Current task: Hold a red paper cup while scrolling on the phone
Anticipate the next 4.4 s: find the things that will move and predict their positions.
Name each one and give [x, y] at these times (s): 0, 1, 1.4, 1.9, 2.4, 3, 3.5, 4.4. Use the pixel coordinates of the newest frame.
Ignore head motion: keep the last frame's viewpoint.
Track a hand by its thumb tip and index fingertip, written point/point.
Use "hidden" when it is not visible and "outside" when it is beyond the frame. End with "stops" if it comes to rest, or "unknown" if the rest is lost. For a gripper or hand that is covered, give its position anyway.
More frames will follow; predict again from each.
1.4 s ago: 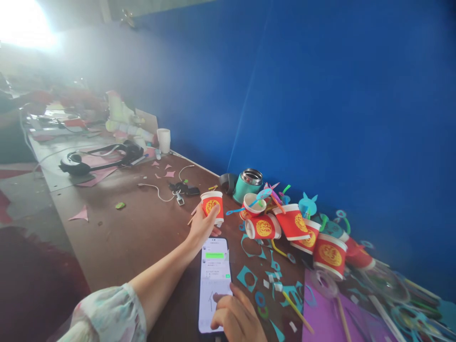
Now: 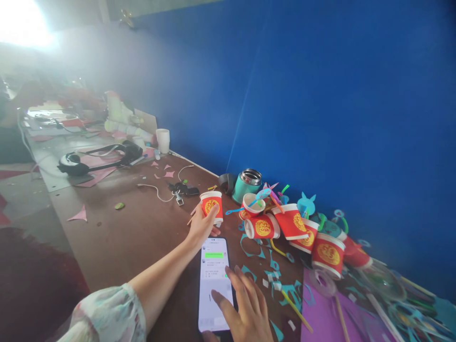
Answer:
right hand: [209, 323]/[211, 298] [214, 326]/[210, 309] [229, 313]/[226, 318] [231, 306]/[226, 299] [230, 302]/[227, 288] [230, 302]/[226, 288] [232, 301]/[227, 288] [228, 304]/[225, 284]

